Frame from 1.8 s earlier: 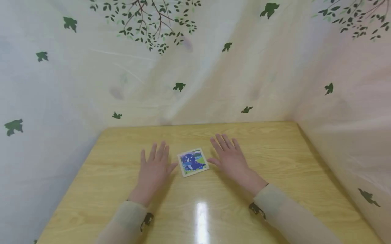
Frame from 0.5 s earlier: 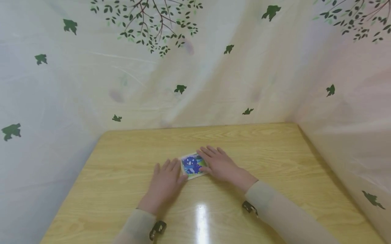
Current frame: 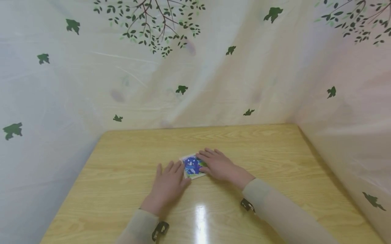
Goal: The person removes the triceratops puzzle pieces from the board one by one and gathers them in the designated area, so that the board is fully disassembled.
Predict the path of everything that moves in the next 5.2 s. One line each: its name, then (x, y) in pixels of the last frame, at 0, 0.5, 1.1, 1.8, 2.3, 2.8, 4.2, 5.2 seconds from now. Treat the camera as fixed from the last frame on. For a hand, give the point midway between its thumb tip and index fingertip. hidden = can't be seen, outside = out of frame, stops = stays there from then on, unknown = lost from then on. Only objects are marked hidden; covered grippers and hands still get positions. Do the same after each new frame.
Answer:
right hand: (198, 162) (199, 164) (202, 162) (202, 150) (194, 150) (191, 154) stops

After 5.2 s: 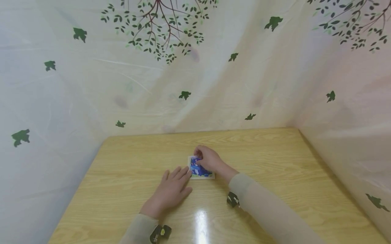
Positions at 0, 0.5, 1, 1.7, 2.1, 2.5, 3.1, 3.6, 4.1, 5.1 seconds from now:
blue and white puzzle piece: (195, 161) (195, 159) (196, 158) (212, 156) (221, 157) (225, 157) stops
right hand: (196, 159) (196, 158) (198, 155) (213, 153) (221, 153) (225, 153) (228, 154) stops

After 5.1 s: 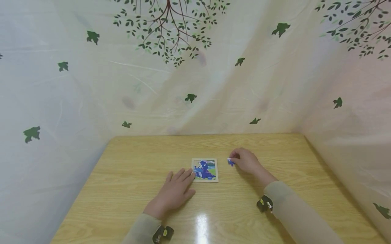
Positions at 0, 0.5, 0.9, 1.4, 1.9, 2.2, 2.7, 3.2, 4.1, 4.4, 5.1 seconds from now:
right hand: (231, 160) (231, 159) (231, 159) (231, 159) (230, 158) (227, 154) (210, 156) (203, 161) stops

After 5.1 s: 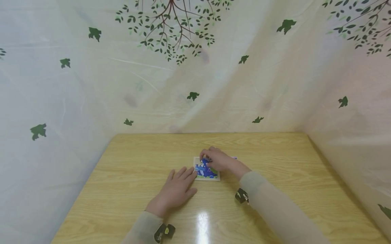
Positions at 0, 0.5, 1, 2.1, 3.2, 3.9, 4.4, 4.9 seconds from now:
dark blue puzzle piece: (205, 162) (205, 162) (207, 163) (211, 159) (232, 157) (243, 158) stops
right hand: (204, 163) (204, 163) (207, 162) (213, 156) (235, 154) (245, 155) stops

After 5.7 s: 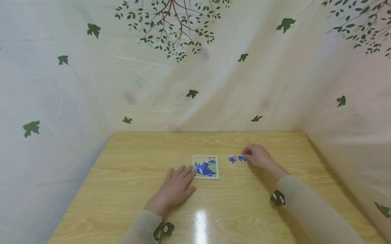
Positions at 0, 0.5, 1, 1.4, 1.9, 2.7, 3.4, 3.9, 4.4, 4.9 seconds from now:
right hand: (243, 156) (243, 156) (243, 156) (243, 156) (243, 156) (239, 150) (222, 153) (213, 157) (211, 160) (211, 161)

